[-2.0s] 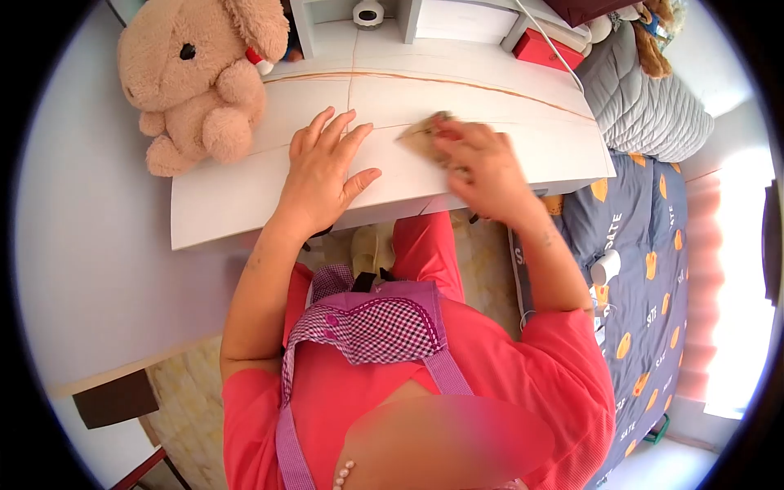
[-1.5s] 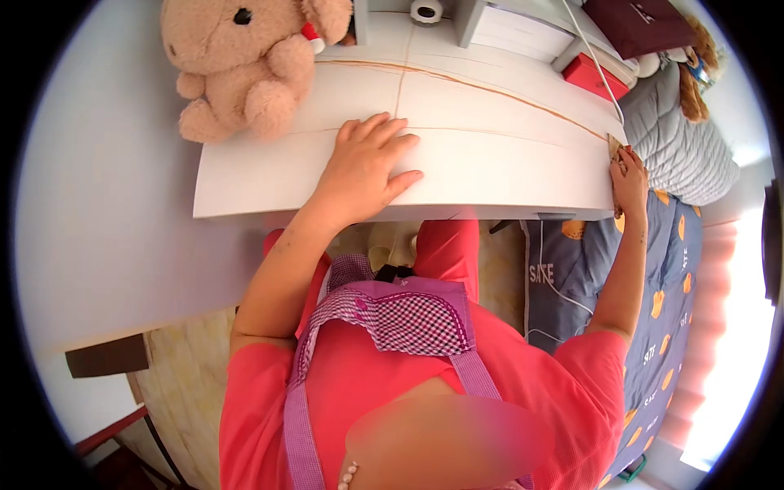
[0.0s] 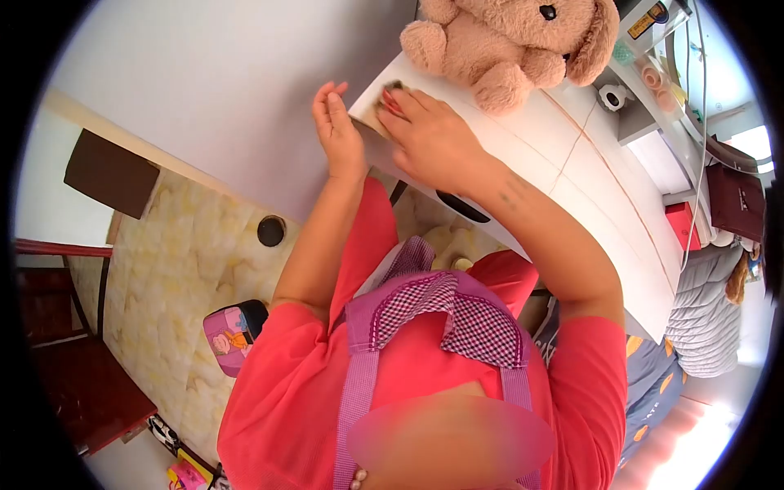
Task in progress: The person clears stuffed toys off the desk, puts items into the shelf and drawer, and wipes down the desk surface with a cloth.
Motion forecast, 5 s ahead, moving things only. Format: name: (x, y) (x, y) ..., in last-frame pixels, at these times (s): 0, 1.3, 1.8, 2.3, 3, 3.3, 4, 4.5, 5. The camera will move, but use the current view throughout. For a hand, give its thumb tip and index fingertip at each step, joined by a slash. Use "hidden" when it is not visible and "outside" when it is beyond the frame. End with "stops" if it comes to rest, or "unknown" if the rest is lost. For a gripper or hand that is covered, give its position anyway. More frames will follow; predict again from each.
beige floral cloth: (385, 108) (669, 280) (637, 255) (639, 253) (640, 256) (626, 225) (620, 201) (623, 203) (625, 205)
left hand: (330, 97)/(332, 85) (412, 80)/(388, 47) (426, 93)/(412, 61) (422, 107)/(415, 98) (420, 103)/(413, 99) (412, 84)/(407, 80) (372, 61)/(371, 57) (381, 61)/(382, 58) (377, 67)/(380, 62)
right hand: (400, 145)/(388, 112) (666, 284)/(671, 284) (633, 276)/(641, 265) (636, 272)/(642, 259) (636, 272)/(644, 258) (625, 241)/(632, 228) (621, 218)/(629, 206) (622, 218)/(630, 207) (625, 223)/(633, 213)

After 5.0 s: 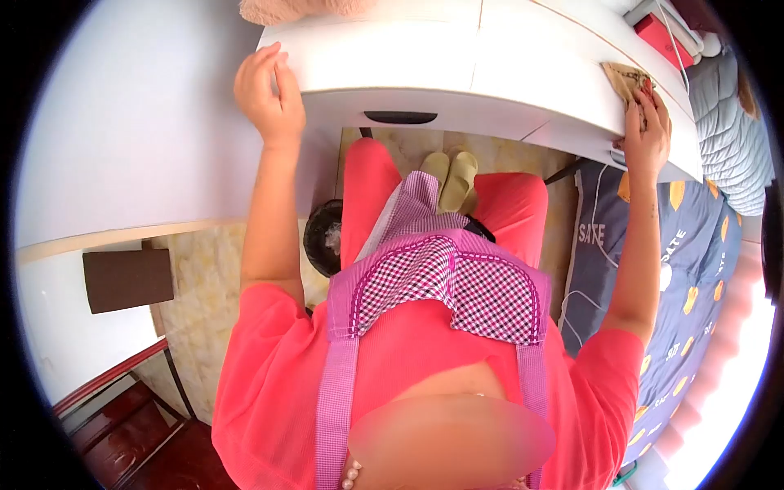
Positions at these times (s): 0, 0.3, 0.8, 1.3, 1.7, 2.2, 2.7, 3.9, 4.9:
beige floral cloth: (627, 83) (629, 84) (584, 41) (581, 37) (577, 21) (568, 12) (554, 11) (498, 38) outside
wide white drawer with black handle: (401, 116) (401, 116) (391, 121) (396, 183) (392, 213) (400, 194) (387, 173) (421, 121) (421, 121)
left hand: (286, 62)/(286, 55) (407, 174)/(401, 159) (392, 132)/(404, 129) (392, 245)/(402, 241) (393, 195)/(399, 171) (423, 185)/(461, 126) (455, 226)/(498, 201) outside outside
right hand: (635, 104)/(638, 89) (633, 105)/(637, 87) (583, 52)/(596, 37) (579, 49)/(587, 32) (575, 28)/(584, 16) (566, 20)/(575, 10) (555, 19)/(563, 3) (523, 74)/(514, 39) (480, 10)/outside

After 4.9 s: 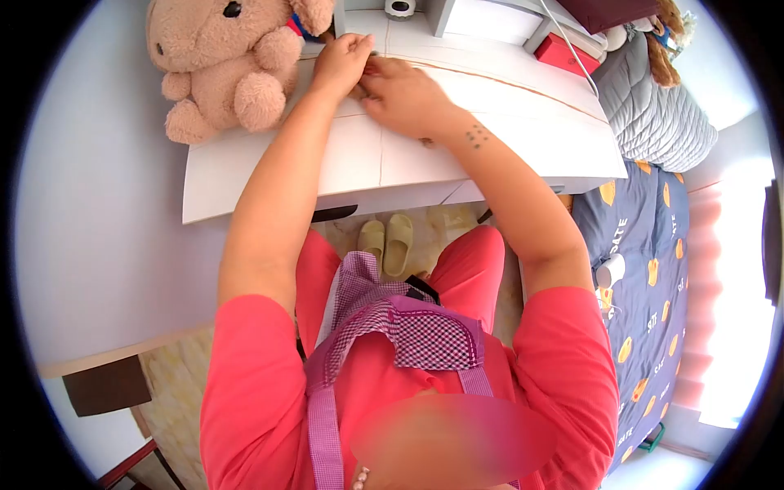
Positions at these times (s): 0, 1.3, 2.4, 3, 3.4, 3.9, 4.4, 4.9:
beige floral cloth: (366, 81) (361, 110) (527, 112) (400, 130) (593, 145) (563, 101) (406, 148) (577, 107)
left hand: (371, 38)/(365, 44) (357, 26)/(355, 36) (362, 33)/(364, 40) (361, 30)/(365, 41) (358, 33)/(362, 43) (362, 31)/(365, 45) stops
right hand: (371, 99)/(366, 80) (366, 133)/(359, 107) (532, 134)/(533, 115) (419, 163)/(414, 141) (594, 162)/(598, 150) (551, 107)/(559, 103) (431, 180)/(414, 151) (570, 112)/(577, 104)

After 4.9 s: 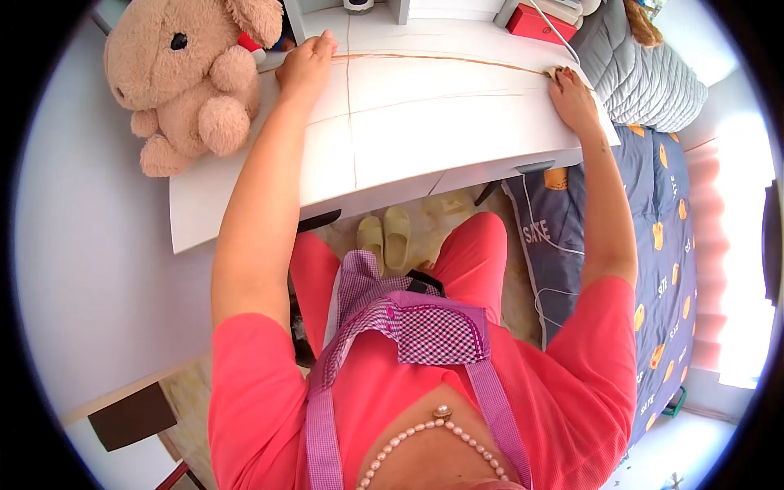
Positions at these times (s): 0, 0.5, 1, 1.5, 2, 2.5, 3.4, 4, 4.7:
beige floral cloth: (557, 77) (324, 93) (434, 178) (431, 224) (432, 237) (413, 240) (388, 200) (396, 220) (409, 207)
left hand: (329, 34)/(332, 47) (310, 25)/(325, 38) (390, 59)/(387, 47) (435, 227)/(440, 215) (393, 202)/(420, 203) (413, 239)/(417, 209) (377, 192)/(402, 167) (315, 180)/(379, 155) (318, 166)/(344, 152)
right hand: (551, 83)/(558, 74) (324, 129)/(330, 99) (462, 202)/(444, 170) (446, 215)/(428, 199) (469, 210)/(448, 203) (452, 228)/(445, 228) (433, 256)/(428, 221) (481, 189)/(460, 193) (511, 221)/(517, 207)

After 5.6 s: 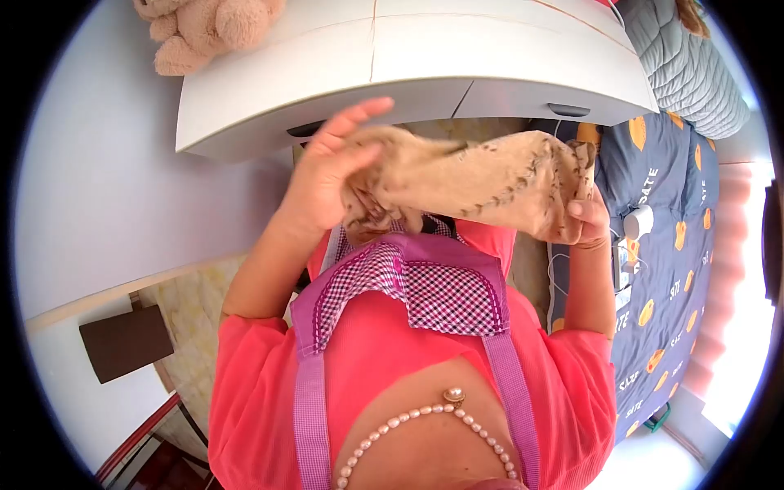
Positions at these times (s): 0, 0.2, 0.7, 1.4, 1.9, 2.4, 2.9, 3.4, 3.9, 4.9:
beige floral cloth: (472, 181) (451, 162) (461, 127) (472, 82) (508, 84) (542, 33) (436, 117) (474, 61) outside (540, 22)
left hand: (379, 146)/(392, 106) (325, 122)/(339, 90) (301, 89)/(316, 63) (268, 42)/(279, 20) (291, 16)/outside outside (496, 73)/(508, 73) (395, 15)/(466, 23) outside unknown
right hand: (579, 203)/(545, 148) (581, 183)/(569, 127) (632, 164)/(639, 127) (704, 171)/(701, 151) (732, 153)/(726, 141) (761, 195)/(753, 165) outside outside outside outside

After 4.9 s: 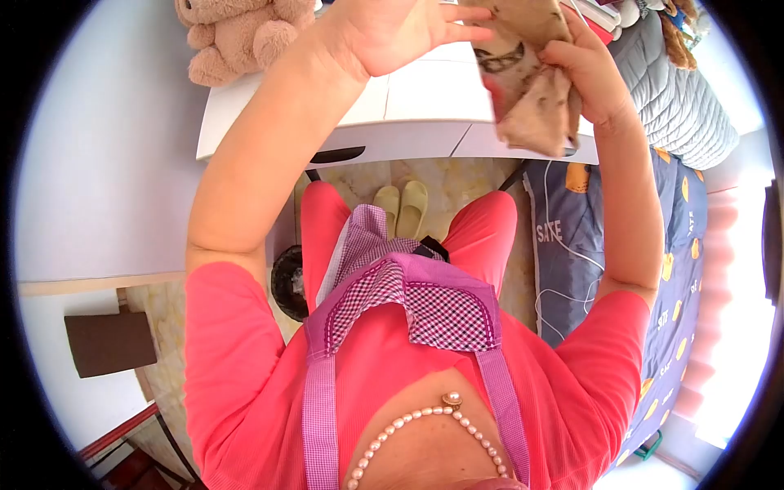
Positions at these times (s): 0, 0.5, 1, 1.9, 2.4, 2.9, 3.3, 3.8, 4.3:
beige floral cloth: (529, 76) (474, 70) (483, 77) (469, 91) (593, 72) (462, 16) (411, 68) (584, 78) (500, 23)
left hand: outside outside (449, 94)/(455, 71) (473, 69)/(463, 64) (403, 39)/(401, 32) (395, 15)/outside (375, 11)/(371, 10) (399, 28)/(391, 24) (397, 23)/(389, 25)
right hand: (541, 32)/(524, 12) (529, 65)/(500, 4) (510, 76)/(502, 32) (485, 103)/(472, 84) (595, 82)/(591, 63) (453, 30)/(449, 10) (394, 95)/(377, 65) (580, 85)/(581, 66) (489, 30)/(488, 11)

